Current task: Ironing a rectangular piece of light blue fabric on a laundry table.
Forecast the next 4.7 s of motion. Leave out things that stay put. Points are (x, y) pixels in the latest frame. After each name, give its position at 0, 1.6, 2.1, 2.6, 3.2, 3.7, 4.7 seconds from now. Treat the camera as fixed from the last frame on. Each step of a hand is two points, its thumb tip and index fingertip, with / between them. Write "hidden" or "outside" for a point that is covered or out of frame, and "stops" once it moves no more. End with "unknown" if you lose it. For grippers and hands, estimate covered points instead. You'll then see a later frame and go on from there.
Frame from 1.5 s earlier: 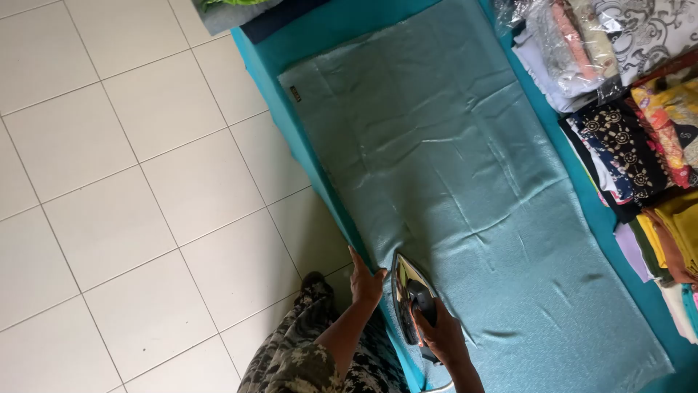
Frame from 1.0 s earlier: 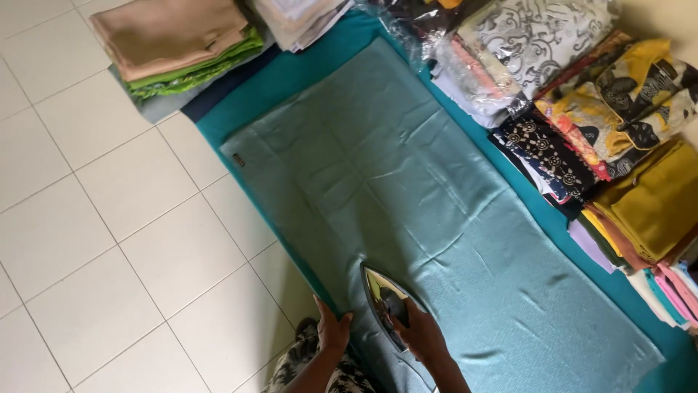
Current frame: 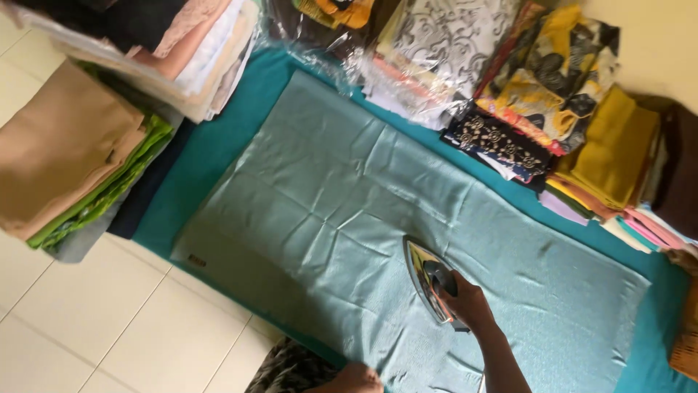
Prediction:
black and chrome clothes iron: (434, 282) (493, 206) (489, 202) (562, 263) (494, 342) (463, 330) (511, 251)
left hand: (379, 388)/(368, 390) (410, 355)/(419, 334) unknown
right hand: (437, 289)/(445, 283) (498, 203)/(506, 204) (497, 206)/(505, 203) (570, 279)/(583, 270) (503, 357)/(510, 358) (466, 340)/(471, 343) (512, 249)/(516, 257)

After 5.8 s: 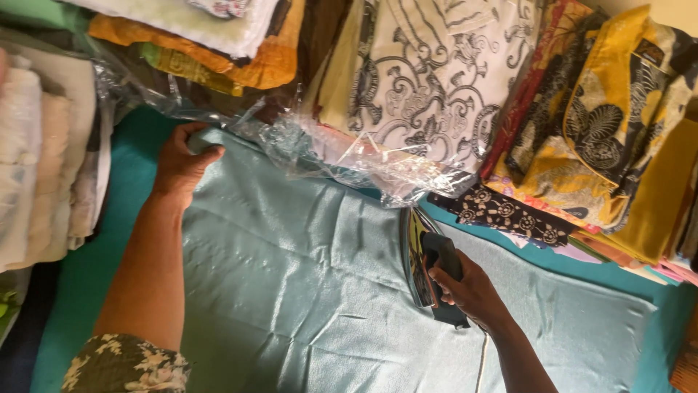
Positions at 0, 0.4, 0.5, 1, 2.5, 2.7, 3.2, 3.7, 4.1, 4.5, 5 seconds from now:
black and chrome clothes iron: (433, 265) (404, 257) (396, 253) (363, 242) (251, 214) (245, 208) (210, 198) (196, 192) (184, 202) (175, 219) (164, 240)
light blue rectangular fabric: (393, 333) (371, 337) (367, 341) (359, 339) (295, 348) (293, 347) (286, 335) (288, 333) (299, 332) (300, 339) (302, 347)
left hand: (224, 150)/(206, 127) (220, 143)/(204, 127) (217, 142)/(201, 125) (210, 143)/(191, 122) (172, 144)/(154, 125) (158, 214)/(132, 193) (160, 294)/(132, 286) (154, 297)/(136, 295) (159, 301)/(149, 287) (154, 299)/(152, 308) (152, 295)/(152, 304)
right hand: (432, 271)/(434, 267) (400, 263)/(404, 255) (392, 262)/(396, 255) (358, 251)/(364, 245) (244, 223)/(262, 215) (235, 215)/(253, 208) (196, 204)/(218, 196) (183, 194)/(208, 189) (170, 208)/(198, 201) (163, 229)/(189, 220) (154, 251)/(175, 241)

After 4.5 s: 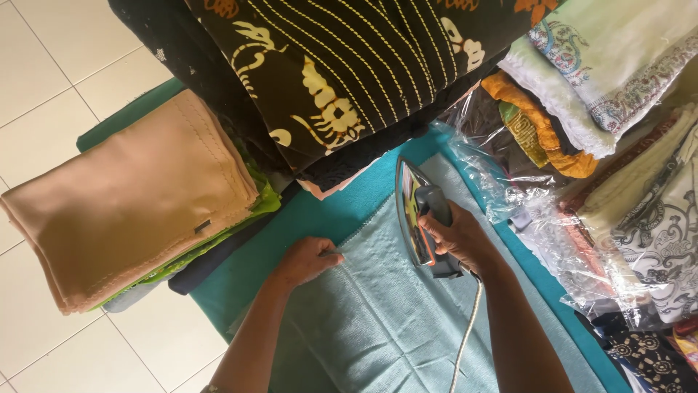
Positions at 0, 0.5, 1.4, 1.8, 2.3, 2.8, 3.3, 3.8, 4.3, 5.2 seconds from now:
black and chrome clothes iron: (425, 216) (410, 226) (405, 255) (501, 303) (465, 311) (418, 318) (505, 330) (498, 357) (469, 368) (448, 373)
light blue rectangular fabric: (464, 366) (464, 374) outside (459, 389) (465, 390) (459, 388) (464, 388) outside outside outside
left hand: (342, 259)/(329, 263) (342, 254)/(329, 260) (338, 254)/(327, 256) (338, 256)/(327, 258) (335, 258)/(328, 255) (335, 258)/(327, 255) (334, 253)/(325, 250) (333, 251)/(324, 251) (330, 249)/(322, 246) (247, 343)/(234, 334)
right hand: (419, 219)/(427, 222) (405, 230)/(410, 230) (414, 263)/(413, 251) (501, 308)/(503, 301) (464, 320)/(466, 316) (413, 335)/(416, 316) (503, 343)/(503, 324) (497, 368)/(499, 353) (464, 391)/(469, 367) (452, 382)/(464, 365)

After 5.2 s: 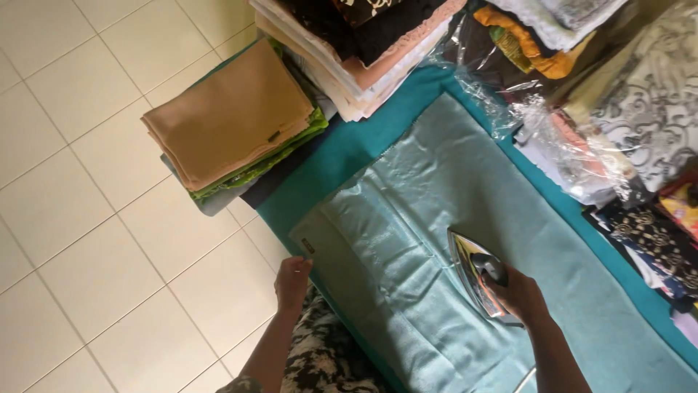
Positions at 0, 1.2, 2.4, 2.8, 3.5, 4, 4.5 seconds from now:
black and chrome clothes iron: (482, 275) (449, 285) (380, 305) (432, 269) (397, 241) (383, 220) (366, 201)
light blue rectangular fabric: (491, 295) (482, 308) (480, 313) (468, 295) (460, 280) (451, 269) (439, 255)
left hand: (310, 261)/(298, 258) (311, 262)/(300, 258) (307, 254)/(289, 244) (304, 250)/(289, 246) (305, 248)/(292, 244) stops
right hand: (485, 279)/(495, 270) (447, 288)/(458, 276) (378, 318)/(384, 300) (426, 269)/(437, 267) (389, 237)/(404, 241) (375, 216)/(389, 220) (358, 197)/(371, 203)

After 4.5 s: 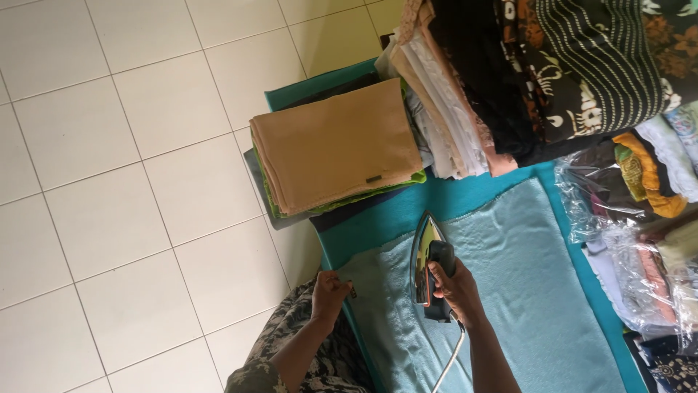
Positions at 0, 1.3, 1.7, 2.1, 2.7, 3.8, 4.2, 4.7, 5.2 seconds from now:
black and chrome clothes iron: (433, 266) (424, 324) (411, 301) (399, 284) (396, 305) (361, 301) (425, 322) (440, 333) (433, 330)
light blue rectangular fabric: (513, 360) (511, 380) (504, 367) (499, 355) (501, 359) (501, 359) (501, 359) (510, 367) (508, 364)
left hand: (350, 283)/(338, 274) (343, 284)/(337, 270) (344, 284)/(337, 270) (345, 284)/(337, 268) (340, 267)/(328, 254) (317, 261)/(309, 253) (351, 267)/(342, 252) (354, 276)/(347, 268) (352, 283)/(346, 280)
right hand: (430, 263)/(433, 266) (418, 329)/(425, 323) (405, 304)/(412, 302) (395, 288)/(402, 283) (396, 312)/(400, 306) (351, 310)/(363, 303) (431, 330)/(433, 324) (445, 336)/(447, 338) (432, 331)/(437, 331)

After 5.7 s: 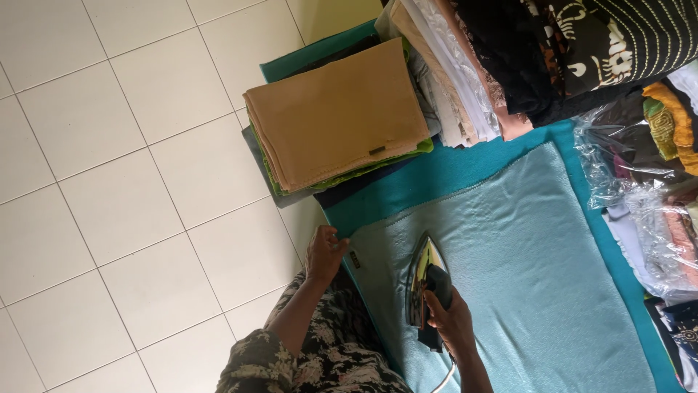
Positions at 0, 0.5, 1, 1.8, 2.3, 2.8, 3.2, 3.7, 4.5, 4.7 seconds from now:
black and chrome clothes iron: (430, 288) (404, 277) (452, 302) (428, 333) (422, 331) (380, 313) (475, 294) (396, 325) (475, 329) (473, 368)
light blue rectangular fabric: (518, 333) (520, 333) (520, 330) (529, 339) (530, 341) (537, 343) (542, 344) (547, 365) (570, 385) (570, 385)
left hand: (348, 242)/(336, 234) (348, 247)/(341, 245) (345, 243)/(340, 242) (386, 232)/(381, 229) (382, 232)/(377, 233) (379, 235)/(374, 235) (375, 248)/(372, 239) (373, 245)/(369, 239) (454, 255)/(472, 234) (456, 255)/(474, 233)
right hand: (426, 294)/(432, 293) (409, 282)/(412, 277) (450, 303)/(455, 304) (425, 341)/(430, 342) (417, 338)/(421, 342) (375, 327)/(388, 308) (467, 302)/(472, 298) (386, 346)/(398, 326) (470, 330)/(468, 327) (475, 371)/(470, 371)

